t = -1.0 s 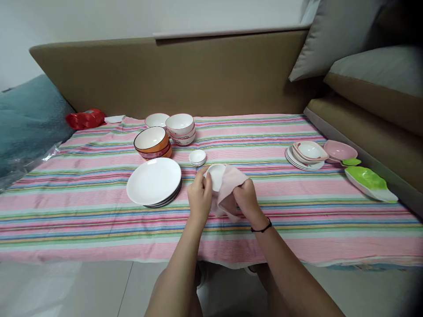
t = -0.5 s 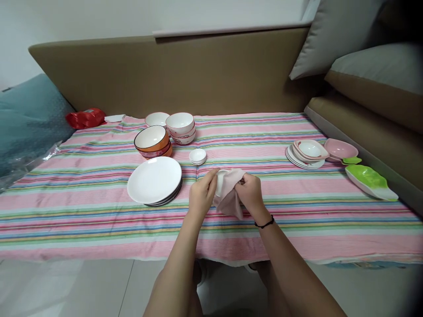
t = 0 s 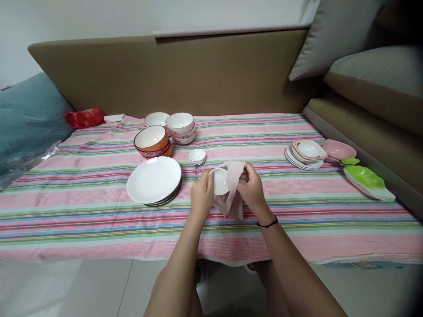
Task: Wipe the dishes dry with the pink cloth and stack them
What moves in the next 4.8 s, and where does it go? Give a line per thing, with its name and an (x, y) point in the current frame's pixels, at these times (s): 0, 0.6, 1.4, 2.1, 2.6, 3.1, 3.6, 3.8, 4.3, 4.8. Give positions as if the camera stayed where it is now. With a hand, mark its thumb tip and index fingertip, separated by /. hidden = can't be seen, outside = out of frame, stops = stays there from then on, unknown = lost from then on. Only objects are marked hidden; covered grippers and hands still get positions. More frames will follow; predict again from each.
pink cloth: (233, 190) (231, 199) (231, 197) (233, 198) (233, 202) (233, 199) (231, 200) (231, 194) stops
left hand: (213, 173)/(217, 173) (217, 175)/(219, 174) (219, 176)/(220, 178) (219, 176)/(222, 180) (217, 176)/(221, 179) (219, 176)/(222, 180) (217, 175)/(220, 176) (221, 175)/(221, 172) (218, 176)/(217, 168) (222, 176)/(219, 166)
right hand: (233, 178)/(233, 170) (228, 177)/(232, 187) (228, 179)/(220, 171) (227, 182)/(228, 180) (226, 178)/(243, 190) (228, 178)/(224, 171) (224, 183)/(226, 185) (231, 173)/(237, 185) (231, 175)/(232, 176) (234, 175)/(239, 183)

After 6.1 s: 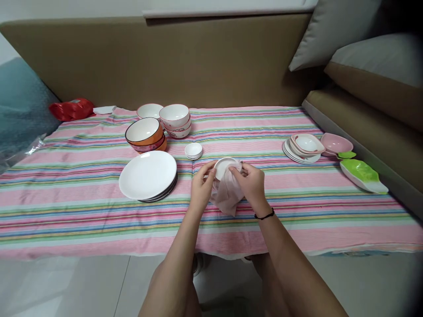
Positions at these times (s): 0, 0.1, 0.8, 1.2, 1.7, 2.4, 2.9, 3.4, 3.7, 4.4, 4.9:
left hand: (217, 169)/(219, 162) (220, 170)/(216, 160) (226, 175)/(220, 163) (226, 177)/(223, 165) (220, 171)/(224, 166) (219, 169)/(217, 165) (219, 170)/(223, 168) (220, 173)/(218, 164) (219, 171)/(224, 172) (217, 169)/(221, 170) (219, 173)/(218, 165)
right hand: (232, 167)/(241, 178) (235, 165)/(246, 179) (232, 168)/(240, 176) (225, 173)/(233, 166) (230, 169)/(239, 180) (222, 175)/(230, 173) (227, 173)/(241, 182) (226, 171)/(237, 177) (224, 174)/(242, 184) (226, 170)/(244, 183) (226, 172)/(236, 180)

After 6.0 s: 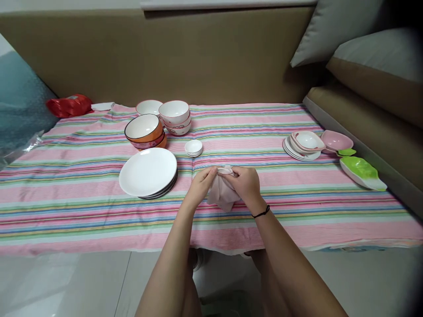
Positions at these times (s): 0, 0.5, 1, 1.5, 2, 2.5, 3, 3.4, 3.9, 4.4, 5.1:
small white dish: (223, 172) (214, 171) (216, 170) (219, 171) (220, 171) (218, 171) (225, 164) (222, 173) (223, 170) (223, 171) (220, 173)
left hand: (218, 167)/(224, 174) (212, 169)/(213, 165) (215, 168)/(215, 163) (216, 169)/(216, 164) (217, 166)/(218, 165) (214, 165)/(215, 161) (222, 174)/(219, 157) (220, 171)/(227, 176) (219, 167)/(221, 163) (218, 168)/(222, 164) (216, 166)/(220, 172)
right hand: (220, 170)/(238, 181) (223, 171)/(225, 166) (225, 169)/(223, 172) (231, 166)/(233, 178) (226, 167)/(228, 162) (226, 168)/(235, 181) (226, 167)/(229, 165) (227, 167)/(227, 170) (226, 172)/(232, 176) (233, 168)/(239, 177) (228, 170)/(237, 180)

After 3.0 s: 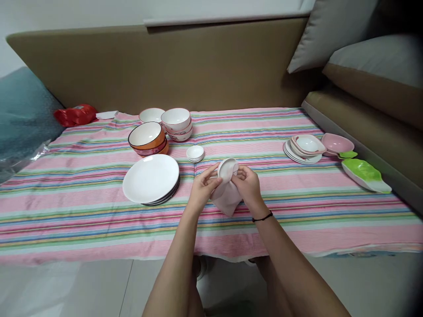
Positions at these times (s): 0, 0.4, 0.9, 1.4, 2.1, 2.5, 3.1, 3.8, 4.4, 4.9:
small white dish: (227, 169) (224, 179) (225, 175) (226, 176) (223, 178) (226, 171) (222, 181) (224, 176) (223, 180) (219, 178)
left hand: (224, 179)/(221, 163) (222, 176)/(230, 181) (221, 172)/(223, 168) (220, 173)/(224, 169) (218, 171)/(222, 177) (222, 176)/(217, 169) (219, 172)/(224, 175) (224, 175)/(225, 172) (223, 175)/(224, 172) (217, 171)/(218, 171)
right hand: (228, 172)/(231, 170) (230, 173)/(229, 175) (228, 177)/(234, 181) (235, 173)/(242, 182) (230, 175)/(240, 185) (233, 173)/(238, 181) (230, 174)/(234, 182) (234, 169)/(242, 183) (230, 175)/(238, 182) (233, 173)/(232, 172)

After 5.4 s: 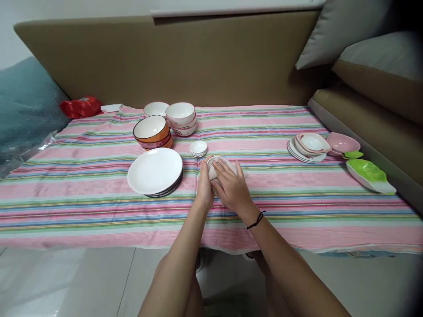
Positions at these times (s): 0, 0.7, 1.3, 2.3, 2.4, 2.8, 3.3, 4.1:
pink cloth: (227, 171) (223, 171) (221, 170) (224, 182) (223, 181) (222, 175) stops
left hand: (202, 160)/(214, 157) (210, 163)/(213, 160) (199, 159)/(211, 158) (211, 164)/(211, 156) (212, 164)/(211, 156) (214, 161)/(211, 152) stops
right hand: (211, 182)/(208, 168) (209, 188)/(204, 171) (211, 189)/(206, 176) (219, 178)/(211, 175) (220, 177)/(211, 177) (221, 177)/(212, 173) (218, 181)/(212, 173) (221, 177)/(214, 167)

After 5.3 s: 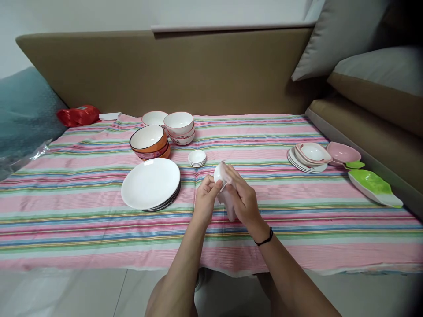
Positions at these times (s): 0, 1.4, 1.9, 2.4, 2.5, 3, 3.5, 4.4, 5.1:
small white dish: (221, 176) (229, 185) (232, 185) (230, 180) (228, 178) (225, 182) (228, 176) (225, 172) (212, 169)
pink cloth: (228, 194) (230, 192) (231, 199) (237, 195) (237, 198) (231, 199) (230, 196) (227, 195) (225, 194)
left hand: (222, 180)/(218, 187) (229, 193)/(231, 199) (235, 192)/(238, 195) (227, 186)/(230, 175) (225, 185)/(228, 173) (225, 186)/(227, 176) (229, 187)/(230, 176) (224, 180)/(225, 172) (209, 172)/(209, 163)
right hand: (228, 185)/(221, 167) (229, 178)/(230, 176) (227, 181)/(234, 176) (241, 173)/(237, 165) (237, 177)/(237, 160) (229, 184)/(219, 171) (237, 175)/(232, 160) (237, 173)/(232, 160) (230, 187)/(223, 169)

